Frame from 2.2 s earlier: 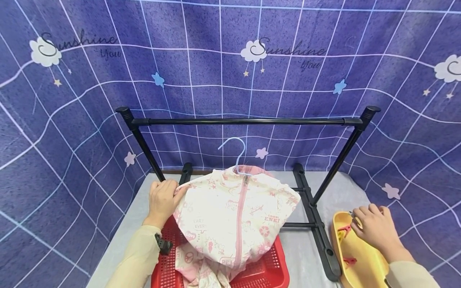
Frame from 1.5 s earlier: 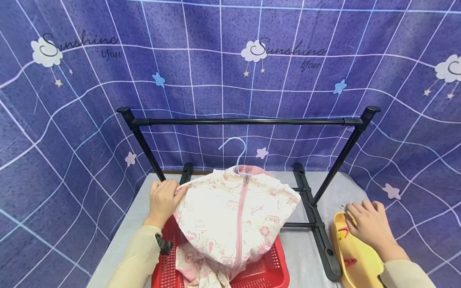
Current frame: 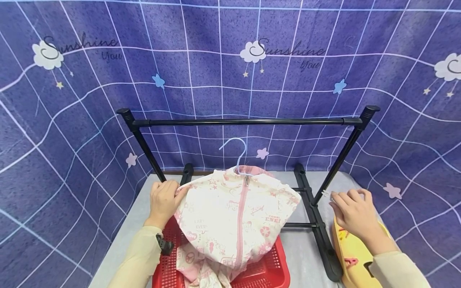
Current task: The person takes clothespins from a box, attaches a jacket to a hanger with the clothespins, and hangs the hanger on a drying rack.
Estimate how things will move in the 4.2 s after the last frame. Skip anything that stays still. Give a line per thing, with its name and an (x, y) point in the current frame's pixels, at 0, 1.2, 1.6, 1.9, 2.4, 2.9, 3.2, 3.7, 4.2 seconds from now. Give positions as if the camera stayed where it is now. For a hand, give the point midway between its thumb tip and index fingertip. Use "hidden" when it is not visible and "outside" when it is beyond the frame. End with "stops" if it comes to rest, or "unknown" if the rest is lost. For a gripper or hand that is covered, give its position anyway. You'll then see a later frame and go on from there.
pale gray clothespin: (326, 194) (314, 191) (309, 190) (305, 190) (300, 190) (294, 190) (291, 190) (285, 190) (280, 191)
right hand: (327, 197) (315, 193) (311, 192) (306, 192) (302, 192) (296, 191) (294, 191) (292, 190) (285, 190)

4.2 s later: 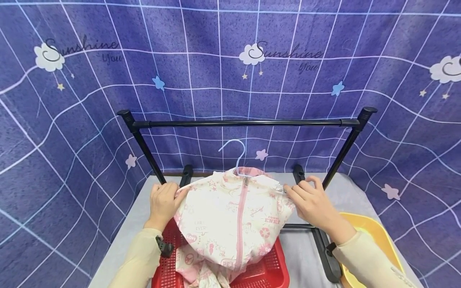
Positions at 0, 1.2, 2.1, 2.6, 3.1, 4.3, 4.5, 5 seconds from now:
pale gray clothespin: (279, 191) (262, 191) (252, 190) (244, 189) (238, 188) (227, 184) (225, 182) (222, 181)
right hand: (284, 190) (265, 191) (254, 191) (248, 189) (243, 187) (229, 183) (228, 182) (224, 180)

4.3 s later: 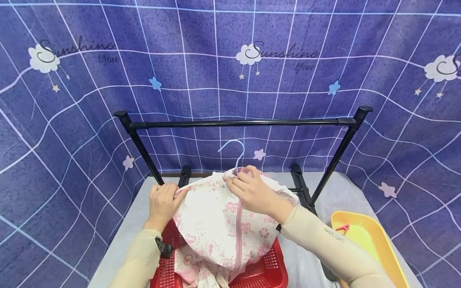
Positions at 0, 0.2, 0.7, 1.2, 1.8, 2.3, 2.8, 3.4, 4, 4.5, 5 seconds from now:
pale gray clothespin: (225, 184) (223, 183) (220, 181) (215, 180) (213, 179) (211, 178) (210, 178) (208, 179) stops
right hand: (227, 183) (226, 183) (222, 181) (216, 180) (213, 179) (213, 179) (213, 179) (209, 179) (209, 180) (205, 180) (203, 180)

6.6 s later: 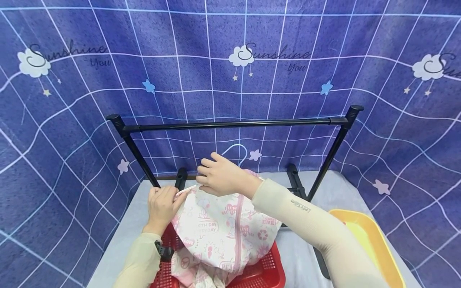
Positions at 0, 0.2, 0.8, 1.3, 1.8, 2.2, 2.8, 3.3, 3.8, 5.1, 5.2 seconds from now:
right hand: (196, 184) (196, 185) (198, 190) (206, 197) (216, 201) (227, 203) (245, 204) (252, 205) (257, 205) (274, 207) (275, 207)

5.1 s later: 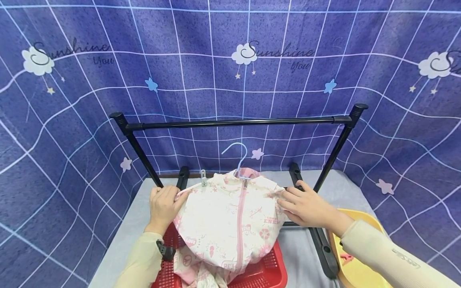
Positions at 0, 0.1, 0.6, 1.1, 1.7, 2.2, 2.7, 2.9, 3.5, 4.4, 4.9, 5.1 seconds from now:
right hand: (276, 206) (277, 206) (283, 207) (288, 208) (295, 208) (300, 207) (308, 206) (310, 207) (314, 206) (320, 210) (325, 212) (327, 214)

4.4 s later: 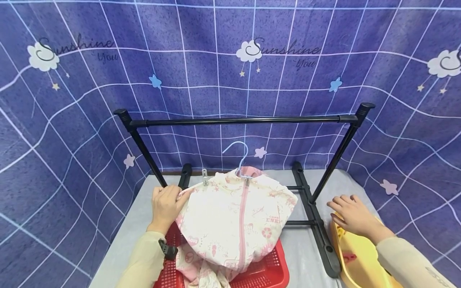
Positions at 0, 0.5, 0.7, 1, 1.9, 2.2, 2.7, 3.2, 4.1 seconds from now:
right hand: (323, 210) (328, 212) (330, 214) (333, 216) (341, 210) (343, 213) (344, 216) stops

